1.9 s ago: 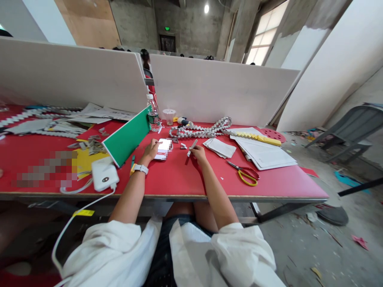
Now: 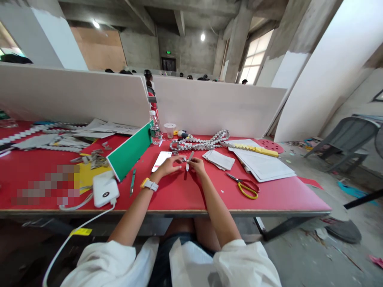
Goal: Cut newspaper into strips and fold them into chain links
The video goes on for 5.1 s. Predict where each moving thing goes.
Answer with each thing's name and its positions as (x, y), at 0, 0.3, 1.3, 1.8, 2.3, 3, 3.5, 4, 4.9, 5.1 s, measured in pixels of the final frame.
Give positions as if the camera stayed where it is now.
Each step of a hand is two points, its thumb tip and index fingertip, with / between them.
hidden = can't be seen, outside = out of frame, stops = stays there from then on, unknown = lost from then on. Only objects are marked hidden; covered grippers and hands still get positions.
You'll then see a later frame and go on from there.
left hand: (179, 165)/(184, 159) (188, 165)/(191, 164) (185, 159)/(184, 158) (183, 159)/(183, 162) (183, 158)/(182, 156) (188, 169)/(191, 166) (188, 167)/(189, 167) (189, 167)/(189, 167) (186, 162)/(184, 160) (187, 163)/(185, 162)
right hand: (187, 161)/(189, 162) (188, 160)/(190, 161) (187, 157)/(189, 158) (186, 158)/(190, 158) (180, 165)/(181, 164) (189, 157)/(192, 160) (188, 157)/(191, 159) (189, 157)/(191, 159) (185, 160)/(189, 159) (186, 159)/(190, 158)

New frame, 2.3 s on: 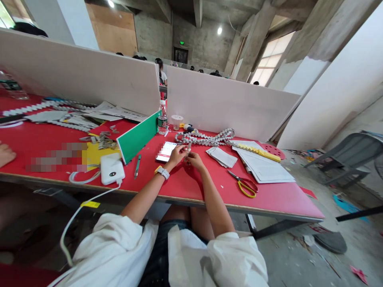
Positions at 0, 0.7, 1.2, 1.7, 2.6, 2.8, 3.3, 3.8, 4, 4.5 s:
narrow folded newspaper strip (chain link): (187, 150) (194, 156) (193, 154) (193, 154) (193, 151) (192, 151) (193, 151) (193, 153) (191, 152) (187, 151)
left hand: (188, 149)/(187, 147) (192, 160)/(195, 158) (192, 159)/(193, 159) (193, 159)/(192, 158) (191, 154)/(188, 152) (191, 154)/(189, 154) (191, 153)/(190, 156) (191, 154)/(188, 159) (188, 154)/(185, 157) (189, 150)/(187, 153)
right hand: (185, 156)/(186, 155) (194, 149)/(196, 153) (193, 149)/(195, 152) (194, 149)/(196, 151) (191, 151)/(194, 151) (191, 151)/(195, 151) (194, 149)/(197, 149) (191, 151)/(194, 151) (190, 151)/(191, 151) (190, 151)/(185, 151)

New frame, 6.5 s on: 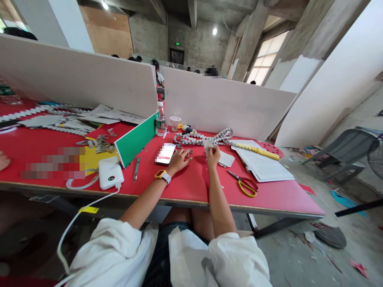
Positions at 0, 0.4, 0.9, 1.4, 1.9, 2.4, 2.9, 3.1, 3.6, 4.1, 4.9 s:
rectangular newspaper piece: (210, 147) (189, 150) (185, 156) (186, 156) (185, 156) (188, 156) (200, 155) (198, 156) (196, 158) (198, 159) (193, 163)
left hand: (191, 158)/(191, 150) (193, 156)/(188, 143) (189, 152)/(188, 149) (190, 152)/(189, 150) (190, 153)/(189, 153) (189, 154)/(189, 155) (182, 148)/(176, 146) (182, 151)/(171, 151) (190, 158)/(195, 151) (193, 162)/(198, 163) (192, 154)/(194, 156)
right hand: (210, 147)/(210, 150) (193, 150)/(194, 153) (191, 152)/(191, 153) (191, 152)/(191, 154) (191, 152)/(190, 153) (193, 151)/(192, 152) (200, 149)/(203, 150) (200, 149)/(202, 150) (194, 153)/(196, 152) (196, 153)/(198, 152) (196, 149)/(197, 148)

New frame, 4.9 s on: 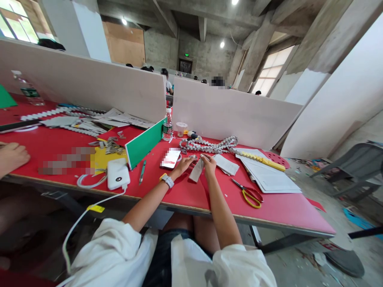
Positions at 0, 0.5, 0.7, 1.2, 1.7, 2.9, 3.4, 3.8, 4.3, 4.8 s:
rectangular newspaper piece: (197, 169) (192, 162) (195, 159) (195, 158) (195, 158) (198, 159) (200, 162) (202, 163) (201, 163) (195, 169)
left hand: (197, 161)/(198, 162) (190, 159)/(192, 156) (193, 162)/(197, 160) (193, 161)/(196, 154) (194, 163)/(196, 155) (197, 164)/(195, 165) (199, 166)/(195, 168) (199, 166)/(196, 169) (197, 164)/(197, 167) (199, 163)/(199, 167)
right hand: (201, 155)/(202, 155) (196, 160)/(196, 159) (195, 161)/(195, 159) (197, 159)/(197, 157) (197, 159)/(196, 157) (197, 159)/(197, 157) (203, 156)/(204, 157) (208, 155)/(209, 154) (209, 154)/(209, 153) (200, 156)/(200, 154)

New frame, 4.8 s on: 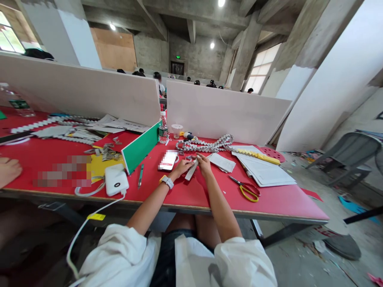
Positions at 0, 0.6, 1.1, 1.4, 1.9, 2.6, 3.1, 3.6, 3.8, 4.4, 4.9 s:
rectangular newspaper piece: (192, 169) (197, 163) (201, 163) (197, 159) (193, 157) (193, 158) (192, 162) (192, 162) (197, 159) (199, 161) (199, 162)
left hand: (195, 163)/(196, 167) (197, 165)/(198, 168) (196, 166)/(198, 170) (193, 163)/(195, 165) (188, 160)/(190, 158) (190, 162)/(192, 160) (192, 161)/(192, 162) (193, 162)/(193, 162) (195, 165)/(195, 166) (197, 167)/(195, 169) (197, 169)/(198, 164)
right hand: (196, 156)/(196, 154) (202, 156)/(203, 152) (214, 154)/(212, 154) (198, 156)/(198, 156) (192, 160)/(192, 158) (194, 158)/(193, 159) (194, 158)/(193, 158) (195, 158)/(194, 158) (198, 157)/(197, 157) (202, 155)/(203, 156) (204, 155)/(203, 157)

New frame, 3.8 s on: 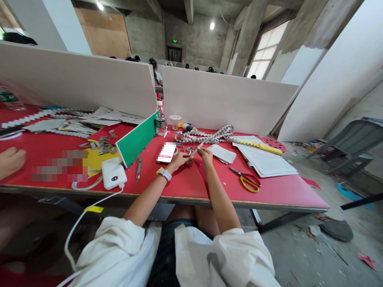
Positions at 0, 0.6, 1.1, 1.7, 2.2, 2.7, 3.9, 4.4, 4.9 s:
rectangular newspaper piece: (196, 151) (198, 153) (199, 154) (194, 162) (194, 152) (189, 147) (219, 166) (216, 167) (215, 164)
left hand: (194, 157)/(194, 158) (196, 159)/(194, 161) (196, 161)/(197, 155) (193, 160)/(197, 157) (193, 155)/(194, 157) (185, 145)/(186, 147) (217, 168)/(222, 167) (214, 170)/(220, 168) (214, 167)/(219, 165)
right hand: (197, 148)/(197, 148) (202, 147)/(203, 148) (204, 147)/(203, 148) (194, 152)/(194, 152) (194, 151)/(194, 149) (193, 149)/(191, 147) (173, 154)/(170, 147) (171, 162)/(166, 156) (173, 152)/(170, 146)

